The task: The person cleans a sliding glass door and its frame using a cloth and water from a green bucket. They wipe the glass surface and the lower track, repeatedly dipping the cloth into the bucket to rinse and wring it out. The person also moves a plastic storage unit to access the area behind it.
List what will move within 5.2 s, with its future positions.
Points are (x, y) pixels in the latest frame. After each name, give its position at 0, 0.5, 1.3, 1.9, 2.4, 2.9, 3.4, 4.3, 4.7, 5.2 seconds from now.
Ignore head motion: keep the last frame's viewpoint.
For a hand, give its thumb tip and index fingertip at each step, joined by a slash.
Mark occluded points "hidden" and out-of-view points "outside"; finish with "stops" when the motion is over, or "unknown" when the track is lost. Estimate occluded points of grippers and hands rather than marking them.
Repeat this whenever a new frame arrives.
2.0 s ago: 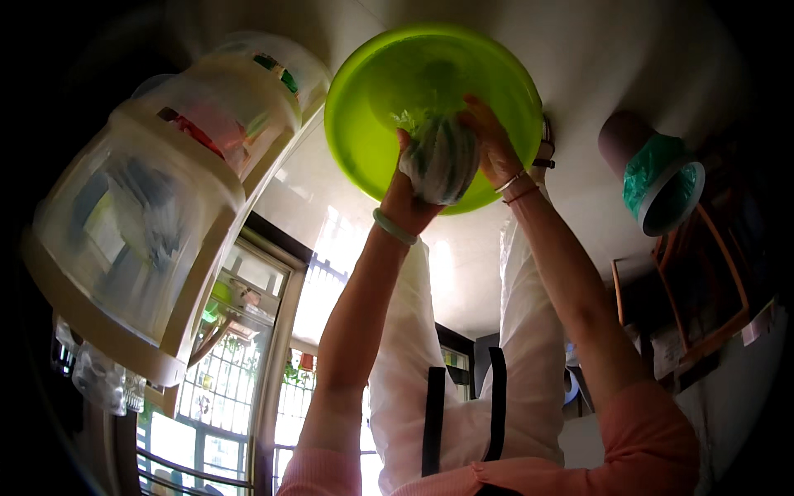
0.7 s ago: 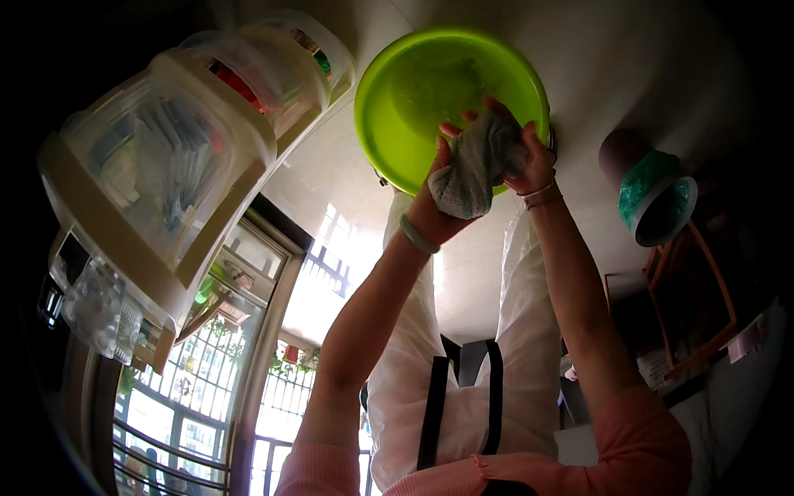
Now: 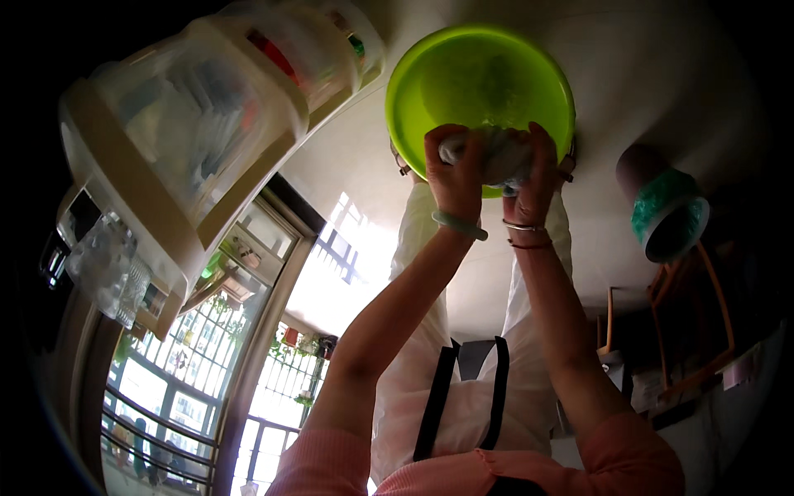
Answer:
white cloth with teal stripes: (494, 154) (492, 170) (489, 199) (468, 175) (488, 162) (458, 255) (346, 351) (331, 392) (325, 406) (358, 389)
left hand: (476, 135)/(462, 128) (520, 200)/(532, 198) (519, 247)/(523, 247) (505, 196)/(514, 192) (448, 162)/(464, 167) (448, 319)/(436, 284) (341, 350)/(341, 340) (355, 361)/(334, 343) (353, 407)/(328, 378) (373, 421)/(363, 385)
right hand: (534, 141)/(528, 127) (485, 145)/(471, 152) (440, 146)/(467, 171) (431, 123)/(449, 146) (518, 115)/(511, 113) (501, 225)/(475, 202) (346, 380)/(343, 355) (322, 442)/(313, 442) (312, 408)/(284, 409) (363, 385)/(352, 369)

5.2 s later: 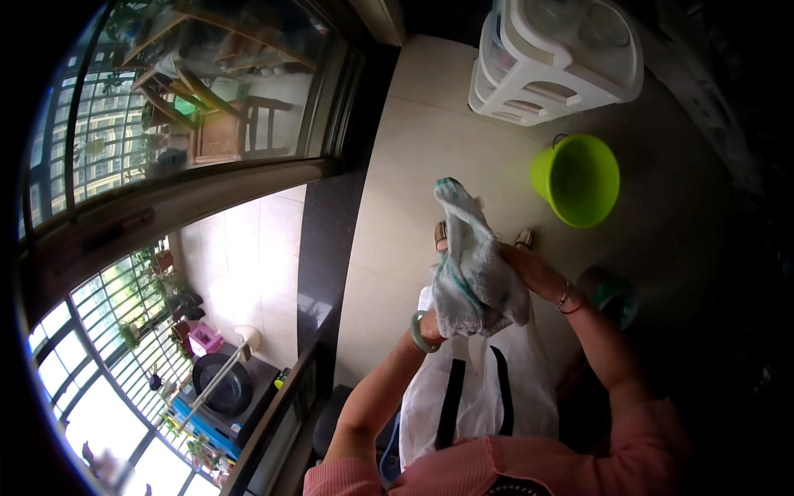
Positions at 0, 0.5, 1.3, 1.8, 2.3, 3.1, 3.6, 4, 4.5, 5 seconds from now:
white cloth with teal stripes: (474, 273) (480, 273) (334, 464) outside (316, 479) (274, 465) (272, 457) (271, 451) (271, 444) (268, 435)
sliding glass door with dark frame and bars: (273, 446) (273, 446) (273, 446) (273, 446) (273, 446) (245, 485) (228, 467) (226, 464) (229, 458) (228, 445)
left hand: (479, 315)/(484, 270) (441, 304)/(435, 271) (358, 470)/(328, 462) outside (306, 476)/(300, 476) (277, 469)/(276, 472) (272, 457)/(271, 460) (266, 449)/(267, 451) (262, 440)/(263, 442) (257, 432)/(259, 434)
right hand: (500, 262)/(486, 246) (503, 275)/(496, 225) (298, 465)/(264, 449) outside (275, 492)/(285, 488) (228, 451)/(233, 444) unknown

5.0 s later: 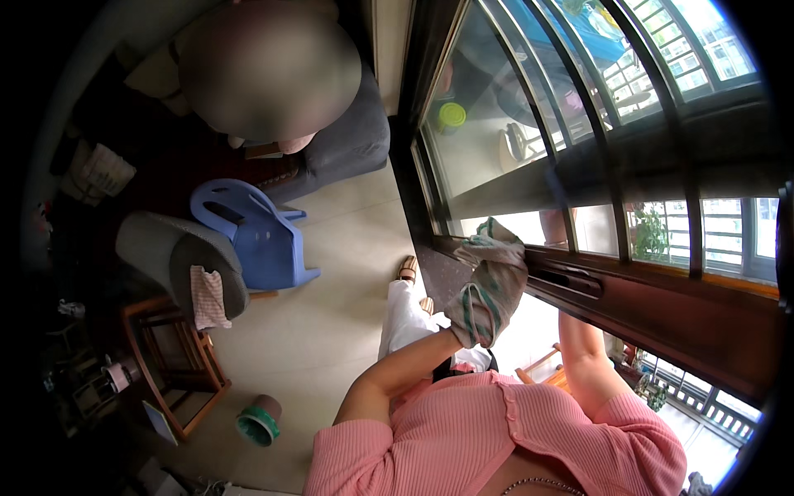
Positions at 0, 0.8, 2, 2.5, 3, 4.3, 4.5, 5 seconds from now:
white cloth with teal stripes: (489, 283) (488, 298) (487, 326) (453, 299) (382, 244) (395, 157) (393, 160) (388, 131)
sliding glass door with dark frame and bars: (577, 161) (581, 191) (581, 242) (586, 269) (462, 200) stops
left hand: (506, 310)/(503, 308) (496, 327)/(489, 329) (493, 338)/(492, 334) (464, 319)/(464, 310) (395, 261)/(398, 249) (409, 158)/(408, 147) (403, 169)/(403, 166) (406, 174)/(403, 164)

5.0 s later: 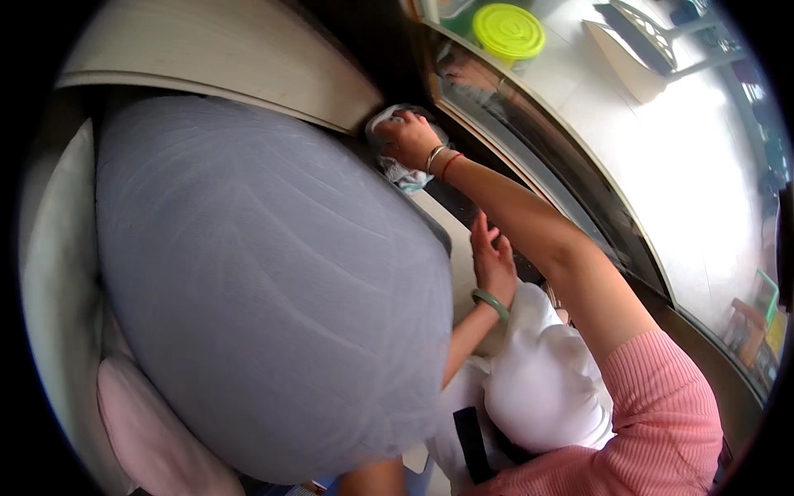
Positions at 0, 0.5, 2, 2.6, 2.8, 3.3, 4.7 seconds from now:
white cloth with teal stripes: (399, 149) (427, 160) (422, 160) (392, 159) (407, 150) (423, 156) (476, 222)
left hand: (504, 238)/(482, 214) (488, 237)/(462, 215) (504, 242)/(483, 219) (505, 244)/(492, 228) (508, 244)/(501, 233) (520, 261)/(514, 255) (526, 284)/(518, 287)
right hand: (390, 150)/(378, 128) (409, 164)/(401, 149) (401, 152)/(393, 137) (364, 164)/(354, 158) (367, 161)/(361, 155) (411, 132)/(409, 112) (495, 207)/(497, 180)

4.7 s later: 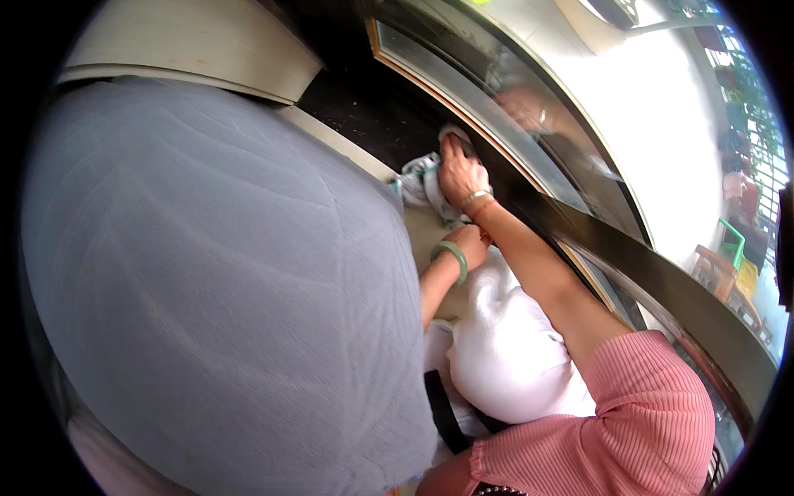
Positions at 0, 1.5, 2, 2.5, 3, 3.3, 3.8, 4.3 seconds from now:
white cloth with teal stripes: (429, 180) (455, 209) (467, 197) (475, 205) (438, 209) (466, 207) (472, 212) (464, 213)
left hand: (488, 237)/(480, 242) (462, 244)/(454, 238) (454, 247)/(449, 247) (460, 246)/(449, 244) (451, 245)/(441, 239) (458, 241)/(448, 231) (461, 240)/(450, 232) (462, 187)/(434, 181)
right hand: (447, 163)/(446, 135) (473, 211)/(478, 187) (493, 201)/(499, 174) (493, 211)/(511, 188) (468, 209)/(466, 191) (497, 205)/(500, 183) (494, 222)/(502, 205) (489, 222)/(477, 203)

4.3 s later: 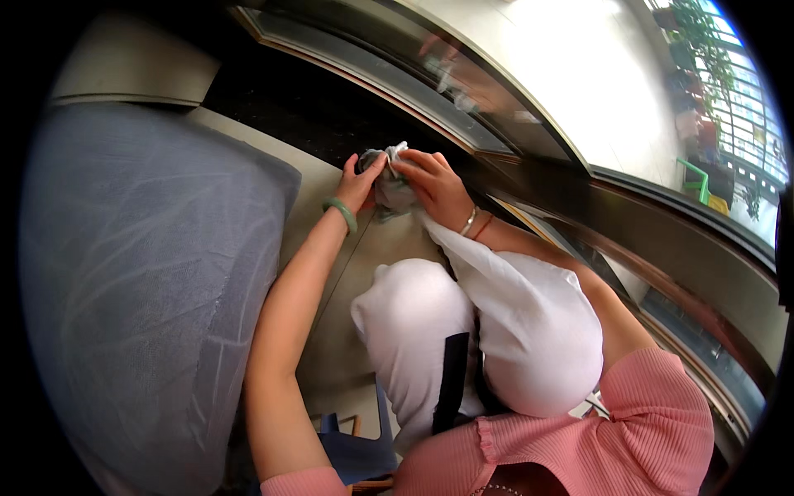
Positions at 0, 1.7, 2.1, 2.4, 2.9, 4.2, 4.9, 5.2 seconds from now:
white cloth with teal stripes: (391, 181) (314, 133) (402, 154) (351, 136) (252, 88) (370, 167) (277, 81) (355, 134)
left hand: (384, 153)/(358, 155) (341, 159)/(319, 154) (371, 167)/(345, 157) (357, 164)/(333, 157) (357, 168)/(330, 167) (362, 178)/(372, 180) (370, 175)/(376, 171) (372, 164)/(376, 159)
right hand: (418, 185)/(400, 167) (318, 155)/(308, 132) (406, 183)/(431, 147) (352, 171)/(354, 135) (251, 111)/(239, 87) (373, 203)/(358, 188) (268, 80)/(264, 64) (352, 140)/(351, 123)

